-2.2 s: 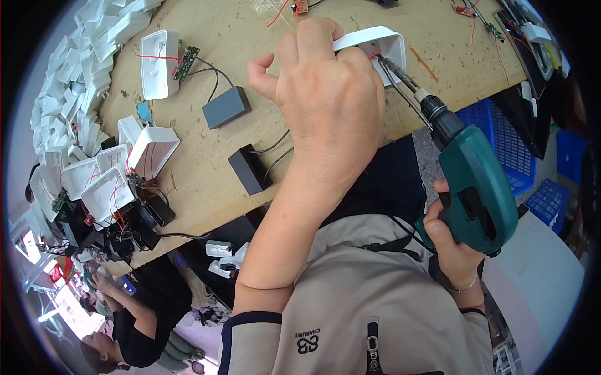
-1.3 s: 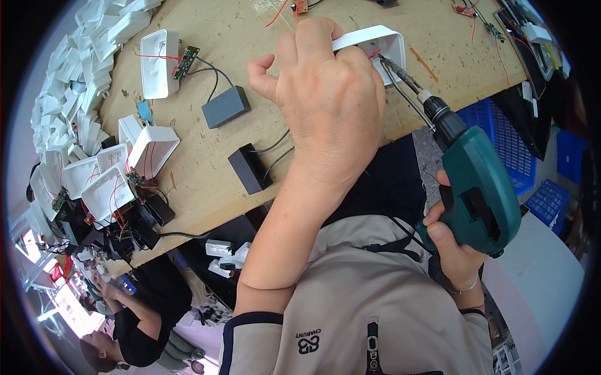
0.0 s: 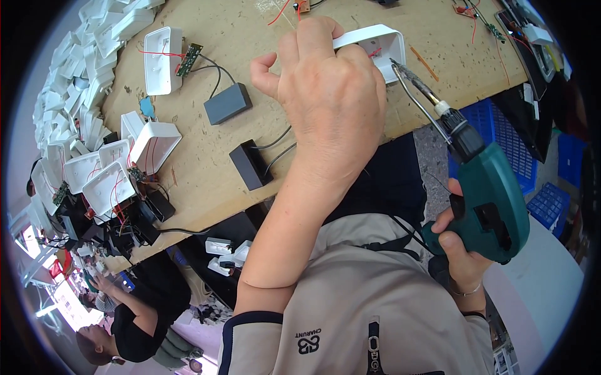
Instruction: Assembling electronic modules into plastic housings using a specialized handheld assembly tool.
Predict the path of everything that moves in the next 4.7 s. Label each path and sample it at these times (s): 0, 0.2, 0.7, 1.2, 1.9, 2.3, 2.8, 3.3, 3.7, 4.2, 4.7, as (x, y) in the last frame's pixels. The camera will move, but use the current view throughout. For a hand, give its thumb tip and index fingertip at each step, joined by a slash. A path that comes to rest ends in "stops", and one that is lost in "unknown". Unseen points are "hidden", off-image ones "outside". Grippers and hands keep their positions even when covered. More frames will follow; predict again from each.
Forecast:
green soldering gun: (486, 192) (498, 205) (509, 207) (507, 204) (483, 186) (484, 173) (486, 167) stops
right hand: (439, 237)/(469, 178) (447, 243)/(476, 185) (458, 243)/(487, 184) (458, 241)/(486, 182) (433, 234)/(455, 177) (440, 219)/(460, 164) (443, 214)/(458, 164) (442, 213)/(457, 166) (445, 212)/(458, 172) (442, 216)/(455, 175) (440, 215)/(459, 158)

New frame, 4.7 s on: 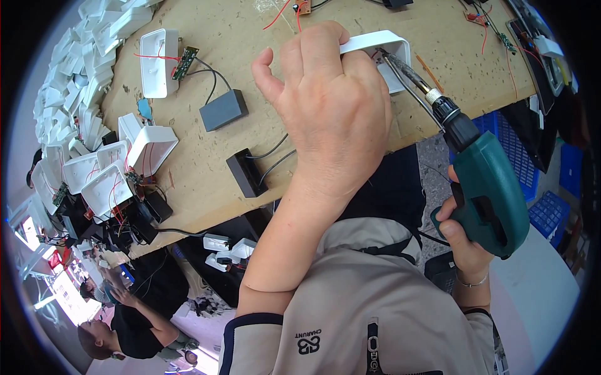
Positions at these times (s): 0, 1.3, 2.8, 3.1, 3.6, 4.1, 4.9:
green soldering gun: (487, 182) (487, 179) (507, 206) (512, 203) (507, 211) (512, 204) (505, 185)
white plastic housing: (373, 56) (372, 54) (370, 52) (363, 69) (372, 63) (367, 69) (190, 65)
black module with wired circuit board: (246, 172) (246, 172) (246, 172) (246, 172) (246, 172) (246, 172) (159, 190)
left hand: (362, 70)/(354, 80) (363, 62)/(357, 58) (363, 65)/(357, 60) (359, 86)/(350, 73) (360, 76)/(355, 77) (367, 92)/(364, 61) (213, 48)/(169, 12)
right hand: (435, 229)/(459, 172) (438, 227)/(453, 183) (454, 242)/(480, 182) (462, 237)/(489, 178) (457, 244)/(488, 185) (464, 236)/(493, 179) (460, 220)/(487, 171)

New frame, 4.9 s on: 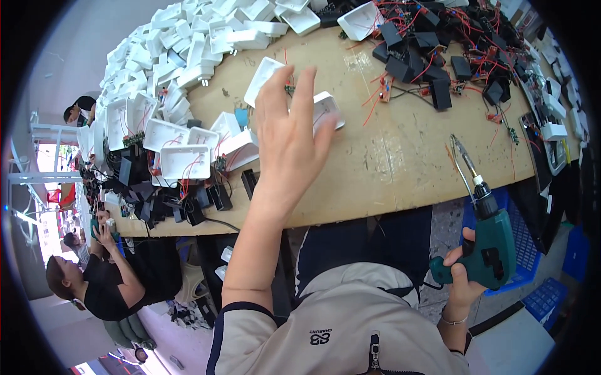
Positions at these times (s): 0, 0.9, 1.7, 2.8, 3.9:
green soldering gun: (491, 239) (505, 226) (505, 240) (479, 175) (469, 175)
white plastic housing: (321, 112) (309, 121) stops
white plastic housing: hidden (398, 113) (408, 161) stops
black module with wired circuit board: (440, 94) (440, 94) (438, 94) hidden (338, 187)
left hand: (326, 105)/(311, 66) (356, 98)/(369, 81) (359, 88)/(379, 90) (346, 151)/(359, 142) (413, 193)/(412, 185)
right hand: (455, 262)/(479, 230) (468, 248)/(489, 217) (471, 260)/(494, 226) (462, 199)/(465, 160) (454, 194)/(457, 160)

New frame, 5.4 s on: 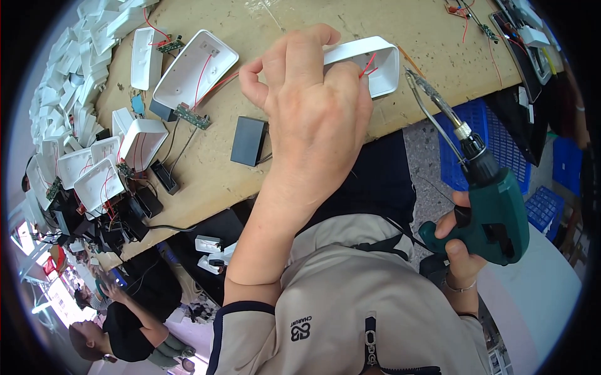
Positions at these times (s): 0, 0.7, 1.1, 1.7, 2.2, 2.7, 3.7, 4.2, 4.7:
green soldering gun: (495, 208) (475, 196) (473, 182) (475, 181) (476, 178) (479, 183) (490, 201) (503, 204) (501, 207)
right hand: (446, 243)/(467, 189) (431, 233)/(450, 182) (431, 224)/(444, 179) (431, 226)/(443, 193) (432, 226)/(447, 185) (437, 225)/(461, 171) (445, 240)/(467, 181) (458, 242)/(482, 182) (456, 243)/(478, 184)

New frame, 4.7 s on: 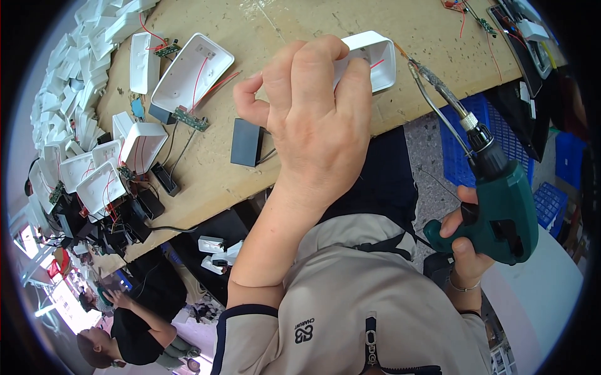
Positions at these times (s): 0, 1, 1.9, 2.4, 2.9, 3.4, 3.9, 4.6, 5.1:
green soldering gun: (503, 204) (487, 176) (485, 167) (487, 169) (489, 172) (486, 168) (489, 175) (507, 193) (522, 180)
white plastic housing: (357, 60) (358, 59) (359, 58) (359, 58) (360, 59) (360, 60) (359, 59) (360, 60) (330, 73)
black module with wired circuit board: (247, 142) (247, 142) (247, 142) (247, 142) (247, 142) (247, 142) (247, 142) (247, 142) (236, 148)
left hand: (357, 78)/(356, 71) (346, 68)/(343, 64) (347, 70)/(345, 63) (346, 70)/(346, 63) (348, 69)/(348, 62) (346, 70)/(346, 63) (347, 69)/(345, 63) (349, 72)/(344, 62) (343, 105)/(310, 40)
right hand: (458, 241)/(479, 181) (442, 220)/(456, 167) (439, 214)/(451, 172) (442, 215)/(456, 166) (444, 218)/(462, 160) (441, 215)/(459, 159) (444, 220)/(464, 162) (461, 233)/(480, 172) (488, 223)/(502, 162)

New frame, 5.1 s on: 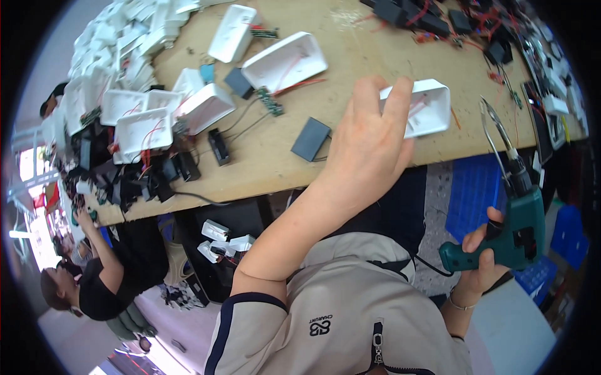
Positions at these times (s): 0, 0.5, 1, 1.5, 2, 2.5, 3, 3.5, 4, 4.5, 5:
green soldering gun: (519, 223) (516, 211) (522, 192) (523, 174) (528, 194) (526, 206) (526, 202) (527, 193) (527, 190) (529, 186) (524, 188)
white plastic housing: (413, 109) (222, 230) (188, 235) hidden hidden hidden hidden hidden hidden hidden hidden
black module with wired circuit board: (311, 140) (227, 262) hidden hidden hidden hidden hidden hidden hidden hidden hidden
white plastic housing: hidden hidden outside (220, 2) (312, 5) (420, 105) (410, 109) stops
black module with wired circuit board: hidden hidden hidden hidden hidden hidden (380, 1) (323, 20) outside (301, 100) (293, 100)
black box with circuit board and red wires: hidden hidden hidden hidden hidden hidden (382, 20) (343, 15) (335, 32) (331, 29) (331, 29)
left hand: (402, 135)/(400, 78) (226, 258)/(216, 217) (205, 53)/(216, 38) outside/(217, 1) (288, 44)/(303, 25) (414, 122)/(438, 100) outside outside outside (312, 123)/(309, 87) (301, 105)/(292, 83)
right hand: (489, 252)/(506, 209) (491, 237)/(509, 193) (495, 216)/(510, 177) (499, 198)/(506, 166) (502, 215)/(512, 179) (501, 230)/(517, 193) (502, 226)/(514, 191) (504, 219)/(517, 183) (503, 218)/(514, 178) (504, 218)/(510, 168) (498, 223)/(507, 170)

